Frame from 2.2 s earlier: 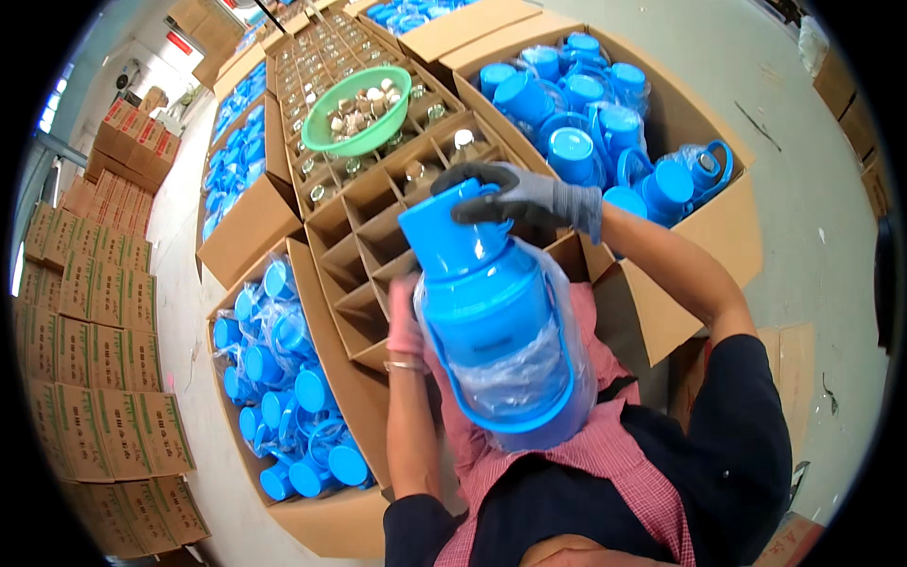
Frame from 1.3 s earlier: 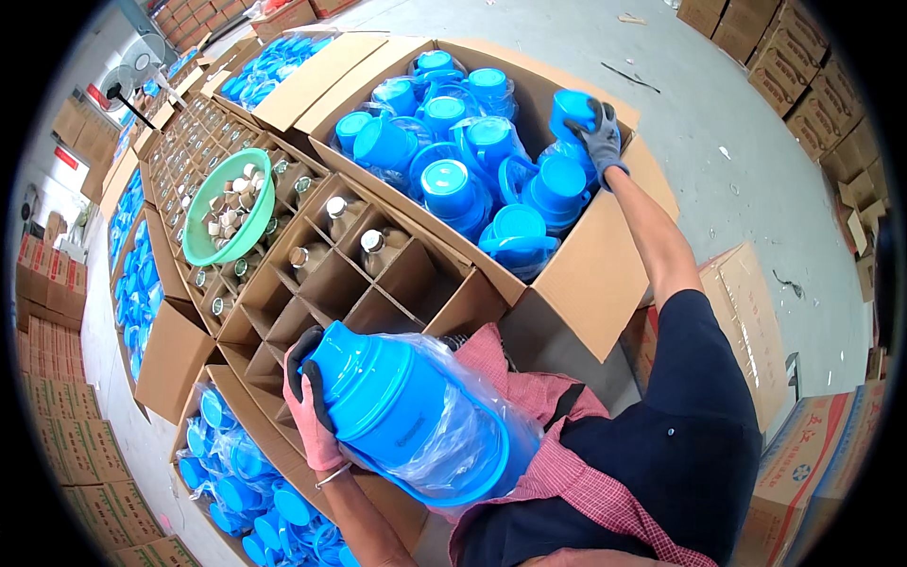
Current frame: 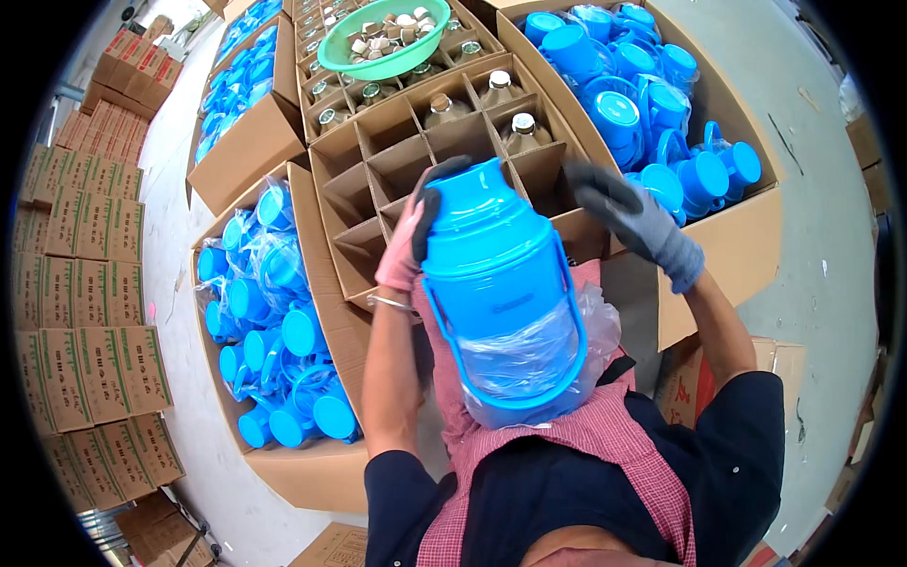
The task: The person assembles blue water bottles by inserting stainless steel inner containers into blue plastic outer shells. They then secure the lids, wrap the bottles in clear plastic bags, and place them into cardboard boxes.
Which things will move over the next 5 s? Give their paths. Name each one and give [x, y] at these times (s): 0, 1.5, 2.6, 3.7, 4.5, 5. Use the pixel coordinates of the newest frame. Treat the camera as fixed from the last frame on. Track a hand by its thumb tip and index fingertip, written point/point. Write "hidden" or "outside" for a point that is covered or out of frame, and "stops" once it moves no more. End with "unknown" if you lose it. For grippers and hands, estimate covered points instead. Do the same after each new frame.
blue thermos shell with handle: [510, 326] [509, 322] [513, 289] stops
blue thermos top with spout: [476, 217] [484, 214] [415, 179] [486, 43] [519, 91] [519, 95]
silver inner flask: [526, 136] [526, 136] [530, 138] [537, 106] [512, 77] [513, 80]
clear plastic bag: [524, 357] [529, 357] [537, 342] stops
left hand: [430, 193]/[453, 170] [426, 201]/[432, 185] [405, 201]/[387, 195] [445, 55]/[406, 25] [538, 105]/[475, 14] [526, 115]/[489, 24]
right hand: [578, 233]/[561, 192] [477, 188]/[472, 163] [527, 144]/[524, 113] [538, 44]/[555, 0] [550, 77]/[544, 60] [544, 47]/[521, 60]

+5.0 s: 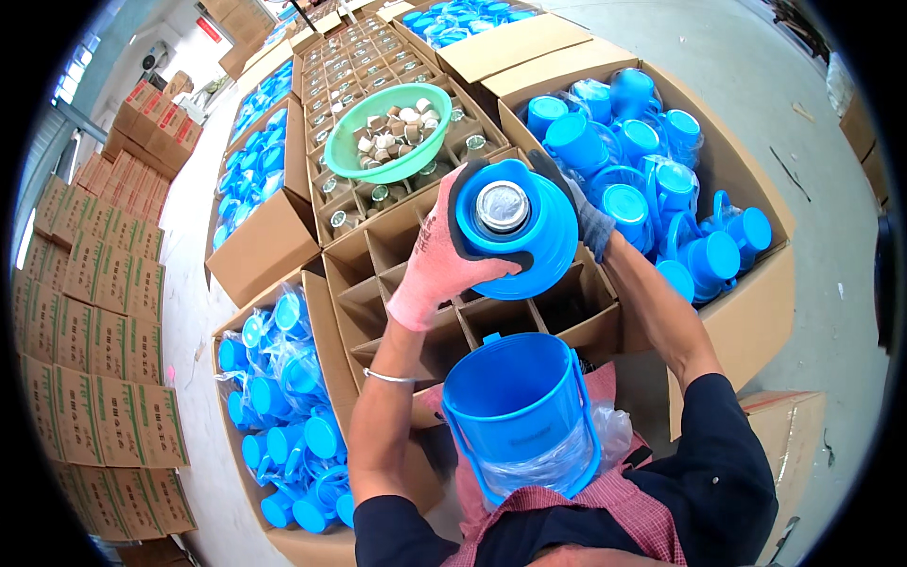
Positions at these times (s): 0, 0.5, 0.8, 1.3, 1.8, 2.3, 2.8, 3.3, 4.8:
blue thermos shell with handle: [522, 415] [522, 415] [522, 415] [522, 415] [522, 415] [522, 415] [522, 415] [522, 415] [532, 441]
blue thermos top with spout: [513, 227] [500, 242] [496, 239] [488, 223] [498, 226] [503, 217] [495, 205] [354, 124] [505, 344]
silver inner flask: [506, 213] [487, 230] [481, 228] [466, 207] [522, 286] [525, 281] [520, 271] [446, 234] [488, 307]
left hand: [519, 267]/[474, 160] [488, 294]/[455, 194] [519, 285]/[438, 208] [484, 274]/[447, 185] [506, 264]/[463, 182] [511, 250]/[473, 172] [497, 235]/[458, 168] [275, 129]/[315, 102] [472, 352]/[472, 323]
right hand: [536, 156]/[513, 174] [557, 206]/[524, 164] [555, 207]/[523, 177] [554, 174]/[510, 160] [556, 203]/[526, 172] [557, 192]/[530, 160] [549, 183]/[525, 162] [437, 97]/[411, 116] [547, 353]/[527, 326]

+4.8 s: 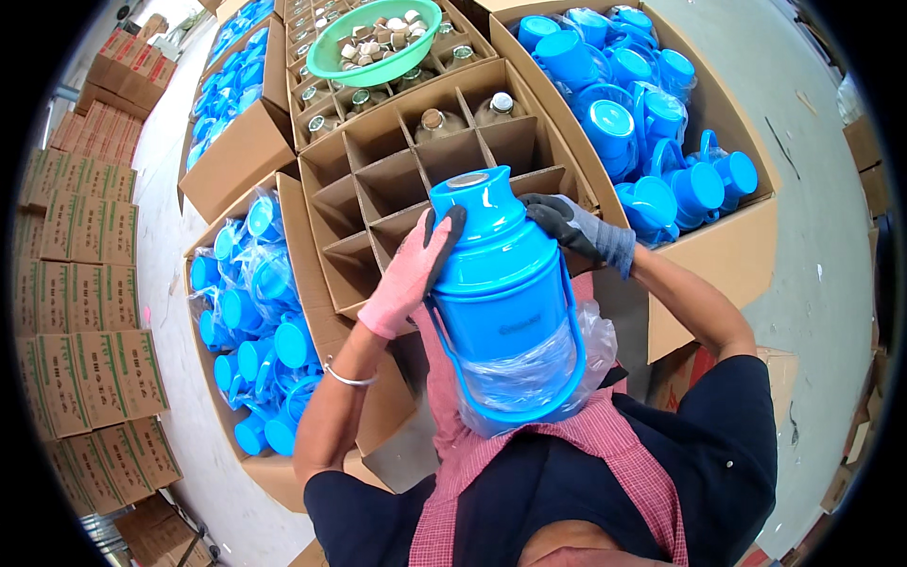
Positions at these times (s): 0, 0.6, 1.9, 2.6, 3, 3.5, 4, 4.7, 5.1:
blue thermos shell with handle: [510, 337] [506, 347] [519, 348] [505, 347] [515, 352] [511, 349] [517, 346] [545, 359] [574, 367]
blue thermos top with spout: [485, 227] [476, 236] [493, 239] [474, 241] [489, 246] [486, 244] [492, 246] [582, 253] [616, 280]
clear plastic bag: [524, 376] [518, 381] [526, 379] [518, 379] [522, 386] [524, 382] [528, 379] [531, 422] [547, 427]
left hand: [451, 225]/[451, 204] [431, 238]/[433, 208] [443, 248]/[439, 209] [423, 215]/[440, 203] [474, 231]/[445, 209] [452, 239]/[449, 223] [454, 220]/[466, 206] [505, 348]/[499, 299] [577, 421]/[571, 366]
right hand: [528, 242]/[507, 212] [469, 182]/[434, 197] [481, 212]/[436, 192] [446, 223]/[455, 172] [487, 232]/[468, 184] [500, 202]/[459, 194] [462, 210]/[442, 198] [561, 198]/[551, 166] [605, 254]/[580, 212]

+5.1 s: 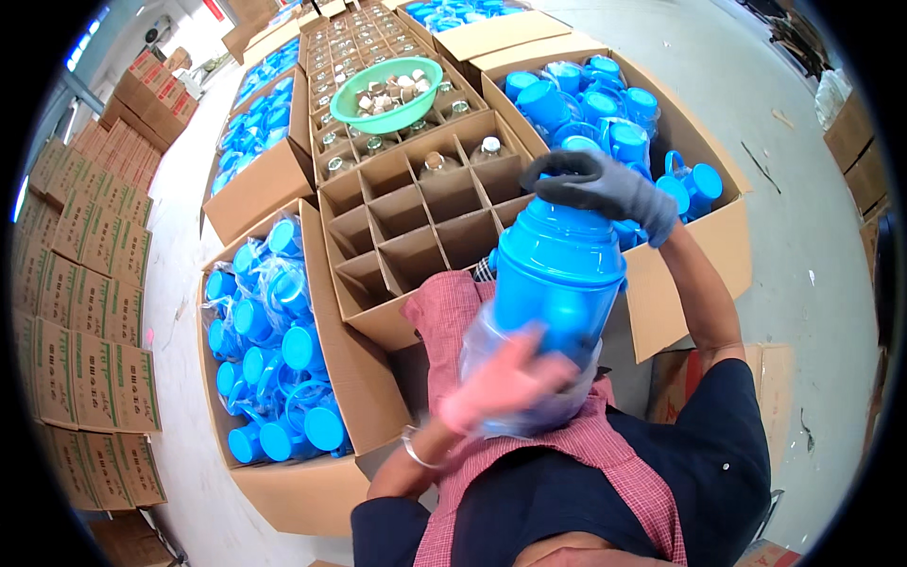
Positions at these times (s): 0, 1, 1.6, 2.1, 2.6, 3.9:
blue thermos shell with handle: [547, 326] [526, 334] [515, 342] [506, 354] [464, 300] [483, 334]
blue thermos top with spout: [564, 231] [529, 242] [510, 240] [496, 272] [611, 265] [561, 279]
silver inner flask: hidden hidden [521, 192] [496, 251] hidden hidden
clear plastic bag: [527, 380] [516, 397] [520, 395] [521, 345] [521, 294] [527, 284]
left hand: [549, 355]/[544, 323] [483, 330]/[494, 309] [466, 449]/[480, 350] [536, 417]/[556, 399] [388, 275]/[378, 252] [406, 305]/[411, 292]
right hand: [547, 205]/[531, 187] [507, 214]/[497, 198] [519, 232]/[490, 187] [488, 294]/[446, 233] [610, 243]/[606, 217] [570, 273]/[556, 250]

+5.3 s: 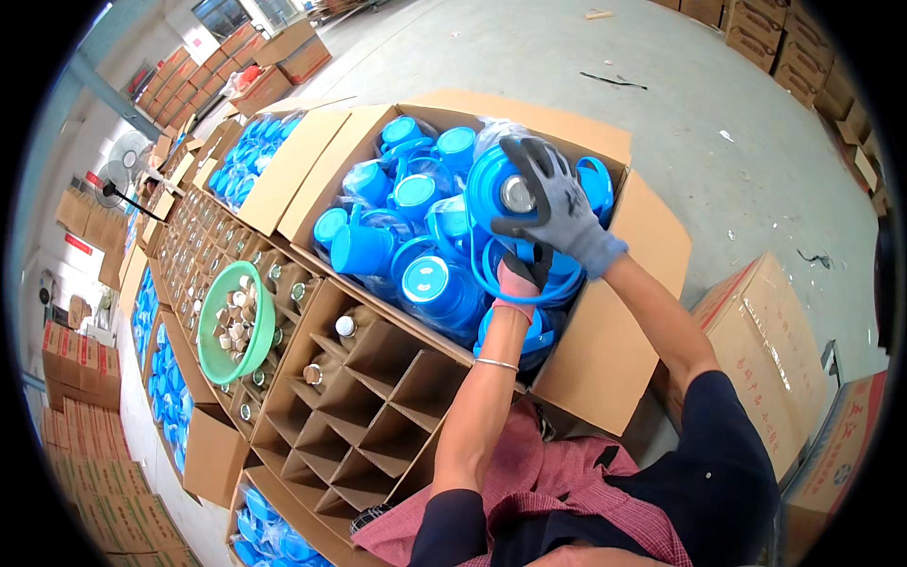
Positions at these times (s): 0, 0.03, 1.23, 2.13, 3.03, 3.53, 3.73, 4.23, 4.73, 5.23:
blue thermos top with spout: [507, 191] [507, 185] [527, 187] stops
silver inner flask: [517, 194] [516, 187] hidden [517, 174] [517, 174] hidden hidden hidden hidden hidden
clear plastic bag: [499, 142] [502, 141] hidden hidden hidden [505, 243] stops
blue cup lid: [453, 220] [453, 220] [496, 173] [344, 562] [441, 185] [509, 173] [495, 186] stops
blue thermos shell with handle: hidden hidden [507, 229] [482, 509] [463, 507] stops
blue thermos top with spout: hidden hidden [498, 199] [420, 500] [377, 473] [370, 469] [381, 478] [377, 492] [372, 488] [361, 490]
clear plastic bag: hidden hidden [499, 235] [492, 536] [477, 534] [478, 535] [482, 545] [475, 546] stops
left hand: [526, 235]/[530, 232] [526, 236]/[531, 232] [476, 430]/[465, 414] [374, 474]/[366, 450] [329, 471]/[334, 437] [323, 473]/[333, 434] [336, 467]/[340, 442] [310, 494]/[317, 468] [305, 509]/[310, 486] [301, 509]/[308, 482]
right hand: [498, 226]/[508, 145] [493, 219]/[502, 142] [470, 188]/[482, 159] [361, 512]/[302, 445] [436, 206]/[457, 162] [455, 203]/[457, 178] [346, 452]/[319, 425] [348, 450]/[330, 407] [353, 440]/[330, 401] [343, 457]/[321, 418]

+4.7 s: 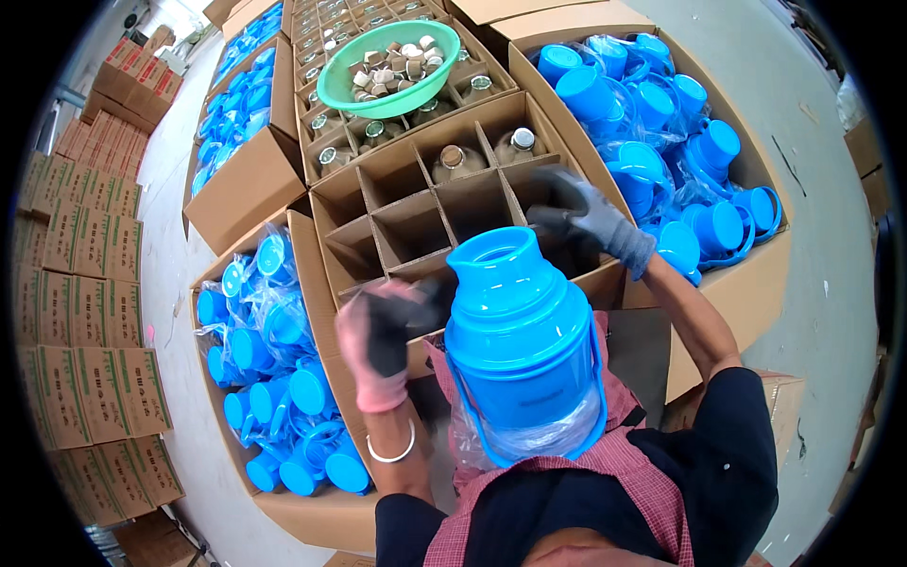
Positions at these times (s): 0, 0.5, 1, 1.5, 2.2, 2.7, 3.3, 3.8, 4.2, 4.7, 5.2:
blue thermos shell with handle: [531, 401] [531, 401] [531, 401] [531, 401] [531, 401] [531, 401] [531, 401] [531, 401] [531, 401] [531, 401] [520, 381]
blue thermos top with spout: [510, 302] [503, 297] [451, 205] [429, 234] [411, 223] [512, 143] [515, 163] [510, 153] [428, 27] [383, 69] [485, 239]
silver inner flask: [520, 147] [520, 147] [518, 147] [517, 141] [537, 158] [490, 140] [499, 145] [495, 133] [479, 149] [471, 227] [505, 309]
left hand: [399, 288]/[419, 262] [410, 283]/[421, 257] [483, 239]/[402, 176] [459, 263]/[367, 219] [391, 245]/[331, 212] [524, 176]/[411, 91] [544, 200]/[456, 112] [519, 190]/[464, 93] outside [299, 35]/[362, 25] [451, 259]/[439, 195]
right hand: [529, 235]/[517, 183] [511, 246]/[499, 192] [511, 145]/[508, 121] [519, 132]/[526, 96] [522, 126]/[529, 58] [610, 99]/[566, 76] [582, 121]/[542, 101] [567, 127]/[534, 98] outside/[482, 3] [457, 31]/[427, 64] [551, 249]/[526, 230]

